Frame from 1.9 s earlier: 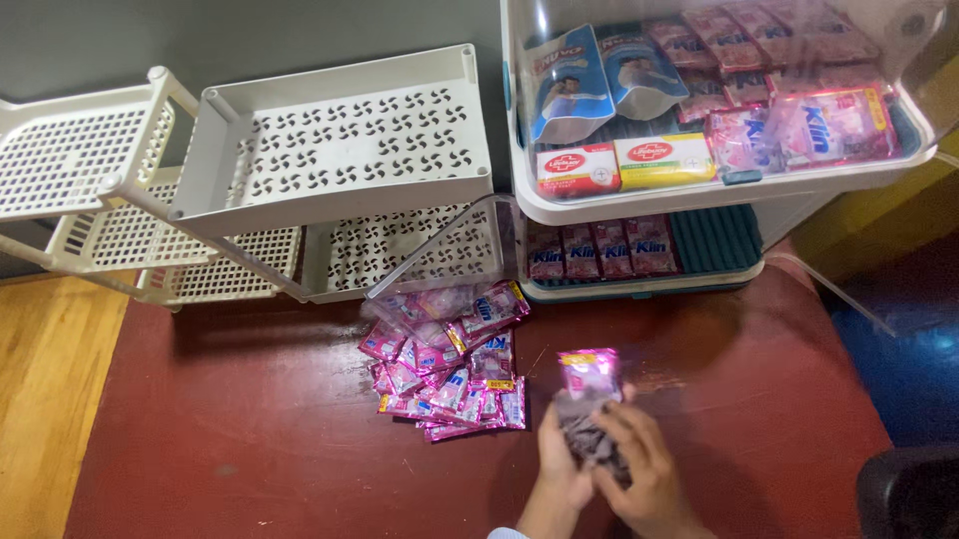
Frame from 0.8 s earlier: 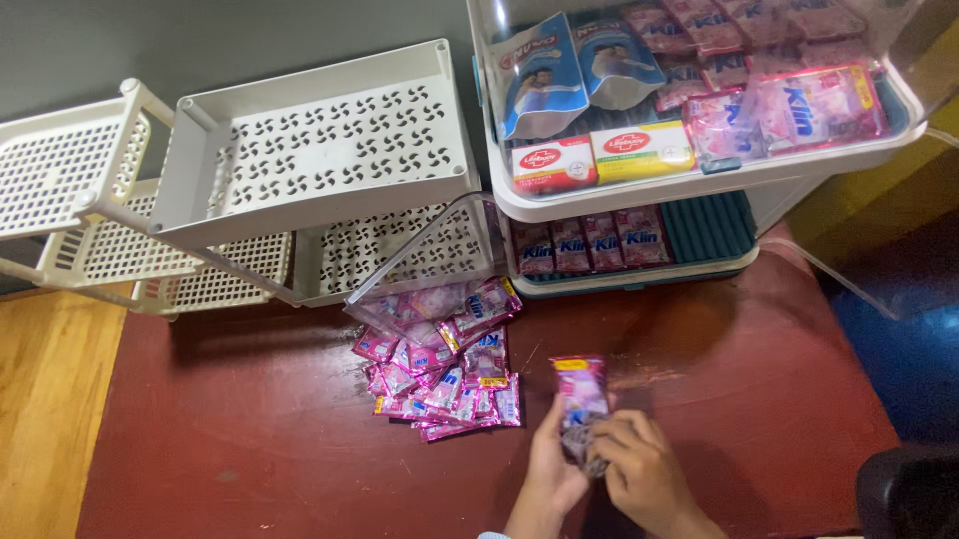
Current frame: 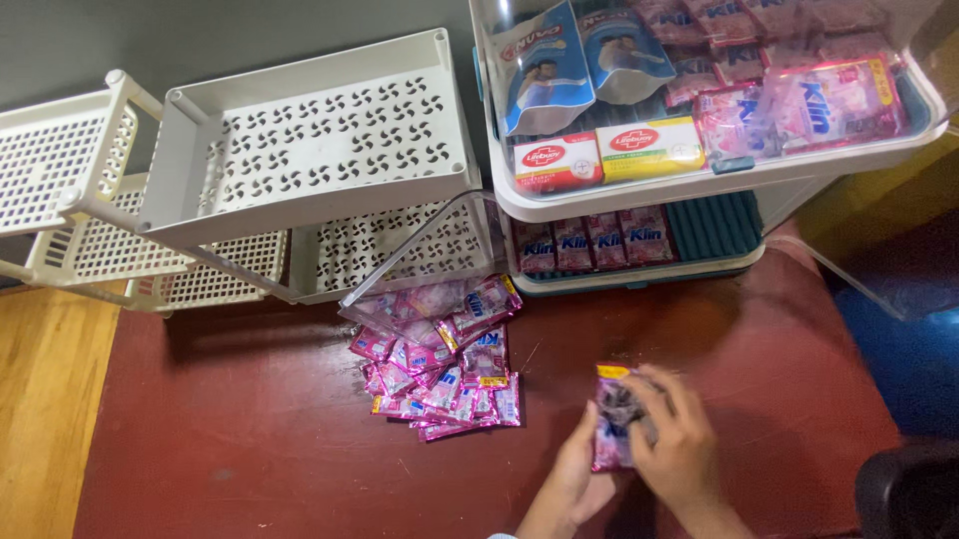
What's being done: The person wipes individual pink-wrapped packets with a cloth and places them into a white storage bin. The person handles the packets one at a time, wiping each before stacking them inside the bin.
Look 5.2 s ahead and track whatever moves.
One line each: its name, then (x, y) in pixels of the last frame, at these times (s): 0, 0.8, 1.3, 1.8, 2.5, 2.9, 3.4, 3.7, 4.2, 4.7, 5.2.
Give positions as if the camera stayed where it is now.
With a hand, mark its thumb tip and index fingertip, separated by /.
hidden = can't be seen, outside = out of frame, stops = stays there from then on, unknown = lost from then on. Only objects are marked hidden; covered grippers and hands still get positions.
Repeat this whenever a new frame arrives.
gray cloth: (625, 406) (639, 414) (639, 402) (648, 386) (604, 437) (612, 419) (609, 425) (637, 378) (640, 388) (616, 402) (619, 412)
pink Klin packet: (614, 419) (623, 419) (627, 420) (625, 412) (591, 393) (592, 398) (598, 400) (614, 414) (617, 408) (615, 393) (611, 397)
left hand: (588, 401)/(628, 396) (592, 399)/(638, 399) (595, 398)/(641, 396) (593, 394)/(634, 385) (560, 388)/(607, 381) (562, 389)/(600, 380) (569, 392)/(611, 389) (584, 397)/(618, 393) (588, 392)/(629, 383) (582, 384)/(624, 375) (580, 388)/(624, 381)
right hand: (641, 428)/(630, 392) (615, 415)/(631, 396) (622, 417)/(630, 379) (623, 403)/(654, 362) (616, 459)/(613, 432) (619, 448)/(616, 425) (606, 457)/(617, 447) (617, 411)/(613, 386) (620, 406)/(636, 364) (611, 424)/(602, 380) (621, 437)/(602, 396)

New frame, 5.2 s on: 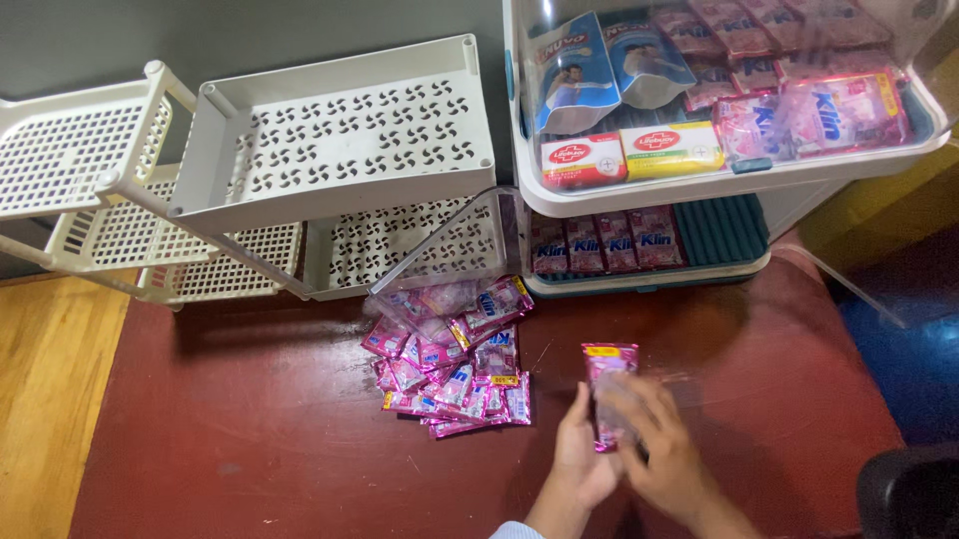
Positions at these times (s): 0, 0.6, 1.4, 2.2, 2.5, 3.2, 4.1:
gray cloth: (620, 407) (608, 426) (657, 418) (598, 409) (589, 433) (625, 367) (630, 368)
pink Klin packet: (611, 395) (603, 396) (621, 405) (600, 384) (594, 383) (608, 409) (628, 417)
left hand: (580, 386)/(624, 379) (571, 390)/(616, 386) (555, 383)/(594, 358) (568, 370)/(619, 363) (568, 366)/(620, 363) (576, 381)/(614, 378) (591, 383)/(630, 382)
right hand: (622, 432)/(604, 391) (610, 457)/(599, 418) (642, 424)/(641, 406) (609, 432)/(590, 395) (601, 447)/(583, 404) (625, 402)/(609, 369) (626, 404)/(614, 370)

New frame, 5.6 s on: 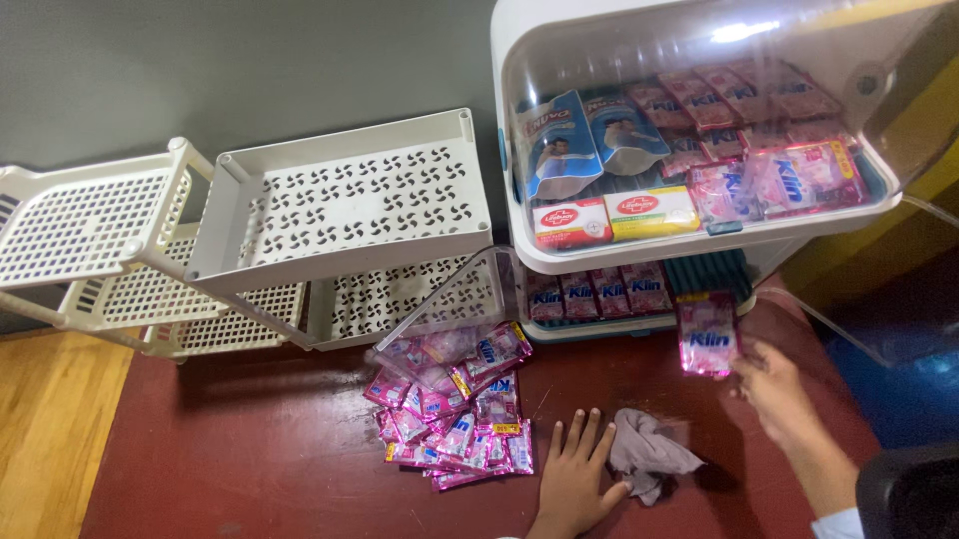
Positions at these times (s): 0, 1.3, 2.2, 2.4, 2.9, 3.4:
gray cloth: (649, 452) (649, 452) (649, 452) (617, 462) (614, 473) (615, 459)
pink Klin packet: (707, 334) (679, 285) stops
pink Klin packet: (496, 352) (496, 352) (532, 396) (545, 422) (600, 476) (593, 473)
left hand: (628, 487)/(608, 425) (594, 460)/(588, 417) (526, 403)/(512, 379) (542, 408)/(524, 394) (568, 438)/(615, 444) (558, 435)/(604, 440)
right hand: (731, 360)/(728, 343) (685, 359)/(685, 317) (662, 427)/(672, 390) (613, 497)/(611, 446) (617, 502)/(604, 478) (621, 503)/(602, 465)

